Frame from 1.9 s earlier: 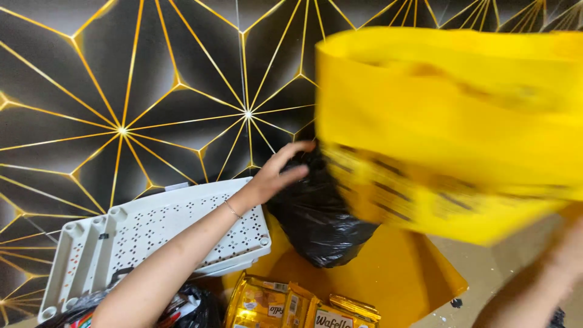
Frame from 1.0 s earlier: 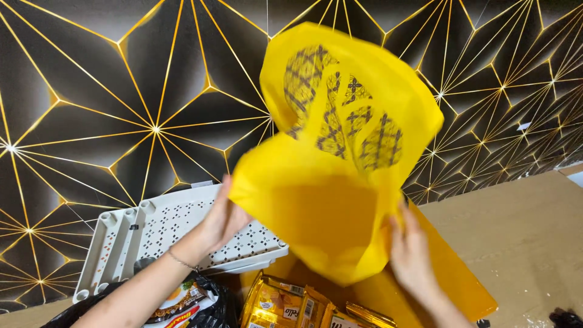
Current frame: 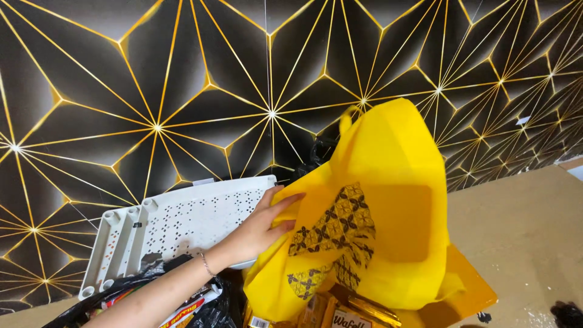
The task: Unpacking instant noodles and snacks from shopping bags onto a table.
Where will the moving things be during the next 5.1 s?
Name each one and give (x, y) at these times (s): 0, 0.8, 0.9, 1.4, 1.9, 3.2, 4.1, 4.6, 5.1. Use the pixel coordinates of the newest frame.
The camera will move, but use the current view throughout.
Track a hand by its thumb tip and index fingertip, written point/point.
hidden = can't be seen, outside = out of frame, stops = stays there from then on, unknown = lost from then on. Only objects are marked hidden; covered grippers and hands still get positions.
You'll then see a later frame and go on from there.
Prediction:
yellow fabric tote bag: (364, 214) (329, 210) (318, 211) (265, 219) (251, 213) (278, 181) (261, 160) (253, 198) (248, 194)
left hand: (295, 227)/(303, 195) (255, 217)/(258, 232) (243, 202)/(246, 213) (184, 158)/(176, 177) (169, 160)/(172, 181) (206, 222)/(206, 236) (174, 210)/(166, 190) (178, 239)/(173, 232) (277, 244)/(259, 190)
right hand: (530, 283)/(538, 252) (337, 119)/(336, 102) (340, 111)/(339, 99) (330, 127)/(326, 118) (311, 234)/(302, 218) (404, 202)/(375, 155) (342, 149)/(335, 143) (313, 169)/(310, 164) (307, 170)/(306, 170)

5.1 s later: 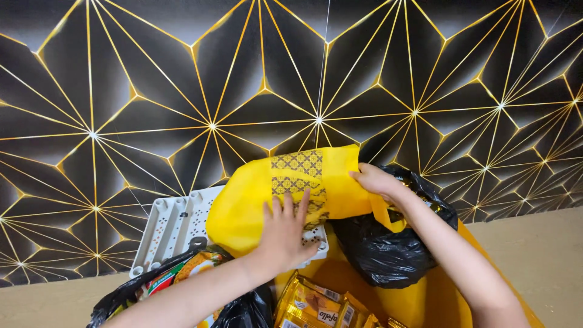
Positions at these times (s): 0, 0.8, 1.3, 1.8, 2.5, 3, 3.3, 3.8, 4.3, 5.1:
yellow fabric tote bag: (291, 191) (276, 187) (253, 197) (286, 186) (521, 224) (521, 295) (552, 288) outside stops
black plastic bag of snacks: (394, 232) (394, 232) (394, 232) (394, 232) (394, 232) (425, 218) (425, 219) (405, 218) (404, 219) (409, 229)
left hand: (316, 242)/(303, 188) (264, 208)/(273, 210) (231, 213)/(209, 193) (266, 201)/(271, 194) (402, 229)/(406, 189) (393, 202)/(397, 188) (398, 202)/(405, 188) (395, 200)/(410, 188) (374, 241)/(374, 191) (337, 276)/(357, 250)
right hand: (350, 174)/(348, 174) (320, 223)/(298, 197) (276, 240)/(254, 221) (321, 223)/(295, 212) (545, 240)/(573, 199) (580, 320)/(576, 291) outside (440, 200)/(441, 192) (422, 211)/(392, 184) (443, 291)/(397, 259)

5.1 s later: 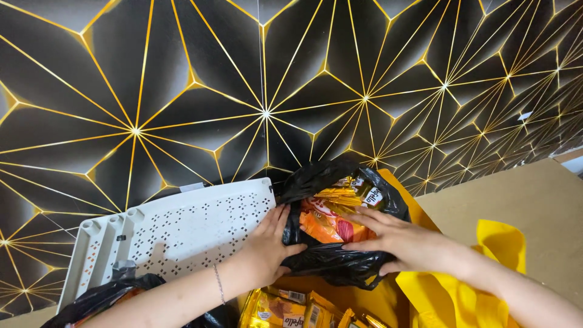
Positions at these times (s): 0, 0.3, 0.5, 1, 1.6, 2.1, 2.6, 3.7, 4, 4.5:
black plastic bag of snacks: (343, 223) (344, 224) (345, 220) (342, 217) (339, 221) (353, 218) (355, 218) (305, 251) stops
black plastic bag of instant noodles: (128, 305) (128, 305) (128, 305) (128, 305) (128, 305) (128, 305) (128, 305) (128, 305) outside outside
white Mi Goreng noodle packet: (104, 321) (104, 321) (104, 321) (104, 321) (104, 321) (104, 321) (104, 321) (104, 321) outside outside
left hand: (287, 274)/(306, 245) (292, 262)/(308, 241) (310, 224)/(306, 215) (312, 215)/(303, 199) (301, 227)/(297, 182) (313, 222)/(319, 174) (322, 243)/(327, 212) outside outside outside
right hand: (383, 272)/(341, 249) (387, 282)/(344, 276) (366, 267)/(333, 264) (360, 220)/(337, 210) (348, 221)/(328, 172) (377, 214)/(363, 169) (380, 231)/(357, 190) (199, 310)/(189, 299) outside outside

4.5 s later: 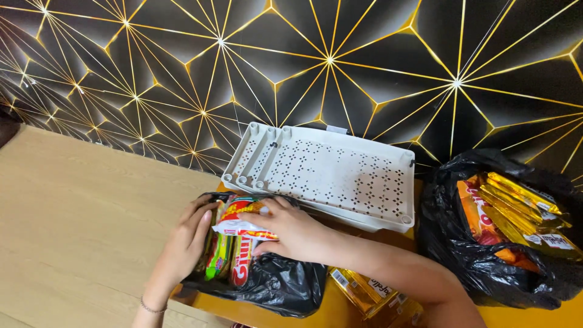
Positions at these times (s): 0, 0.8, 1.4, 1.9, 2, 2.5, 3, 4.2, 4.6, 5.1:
black plastic bag of instant noodles: (251, 257) (270, 265) (254, 260) (234, 257) (237, 261) (249, 259) (254, 256) (246, 253) stops
white Mi Goreng noodle packet: (244, 220) (283, 208) (309, 167) (325, 229) (330, 239) (338, 234) (344, 239) (352, 243) stops
gold Wafello wafer pack: (419, 324) (419, 324) (419, 324) (419, 324) (419, 324) (419, 324) (419, 324) outside outside outside
left hand: (209, 215)/(217, 205) (246, 244)/(220, 201) (210, 263)/(192, 212) (205, 247)/(169, 206) (214, 244)/(175, 206) (224, 237)/(208, 216) (216, 235)/(214, 221) (308, 311)/(310, 276) (343, 285)/(372, 260) (352, 293)/(389, 278)
right hand: (256, 256)/(238, 216) (295, 219)/(283, 187) (331, 183)/(335, 154) (330, 246)/(324, 208) (333, 254)/(324, 220) (343, 261)/(333, 229) (369, 297)/(351, 238) outside outside outside/(435, 320)

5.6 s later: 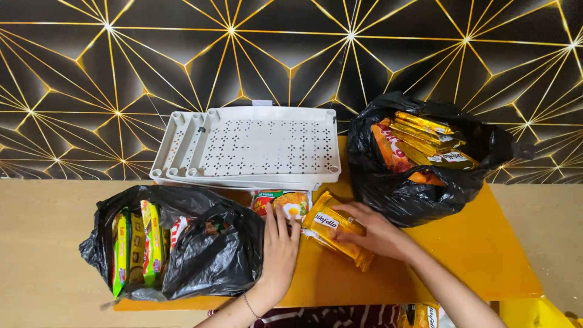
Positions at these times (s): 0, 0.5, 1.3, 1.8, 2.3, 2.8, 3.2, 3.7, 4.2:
black plastic bag of instant noodles: (178, 243) (178, 243) (178, 243) (178, 243) (178, 243) (178, 243) (191, 256) (200, 258) (208, 250)
white Mi Goreng noodle packet: (282, 208) (294, 221) (316, 244) (304, 233) (303, 228) (297, 242) stops
green Mie Sedaap noodle packets: (138, 246) (138, 246) (138, 246) (138, 246) (138, 246) (138, 246) (138, 263) (139, 272) (126, 243)
gold Wafello wafer pack: (335, 228) (355, 251) (349, 224) (353, 242) (346, 237) (353, 255) stops
gold Wafello wafer pack: (337, 253) (351, 276) (356, 274) (359, 272) (347, 273) hidden hidden hidden hidden
left hand: (290, 238)/(290, 213) (295, 247)/(300, 230) (315, 279)/(315, 246) (297, 267)/(303, 237) (298, 263)/(301, 230) (187, 284)/(183, 269) (100, 272)/(94, 261) (97, 298)/(95, 266) (108, 292)/(128, 248)
right hand: (340, 233)/(337, 204) (359, 267)/(372, 222) (343, 243)/(359, 192) (359, 246)/(372, 206) (351, 242)/(350, 207) (246, 198)/(228, 172) (156, 238)/(112, 256) (168, 246)/(118, 261) (180, 229)/(119, 205)

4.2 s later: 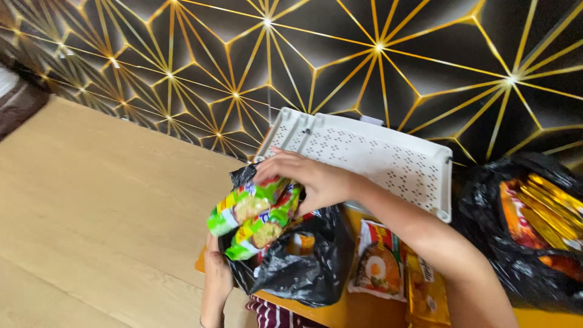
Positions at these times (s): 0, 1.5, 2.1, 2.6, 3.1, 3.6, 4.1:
black plastic bag of instant noodles: (291, 244) (309, 234) (284, 235) (288, 239) (308, 250) stops
green Mie Sedaap noodle packets: (255, 217) (427, 271) (445, 281) stops
white Mi Goreng noodle packet: hidden (327, 235) (300, 216) (313, 216) (348, 180) (453, 230) (432, 255)
left hand: (213, 252)/(226, 217) (299, 224)/(298, 201) (291, 207)/(279, 194) (283, 212)/(279, 188) (325, 218)/(322, 179) (432, 223)/(421, 203) (423, 211)/(423, 188)
right hand: (292, 219)/(257, 181) (398, 274)/(400, 236) (318, 232)/(312, 203) (324, 236)/(318, 181) (362, 205)/(368, 137) (475, 241)/(489, 197) (454, 260)/(467, 230)

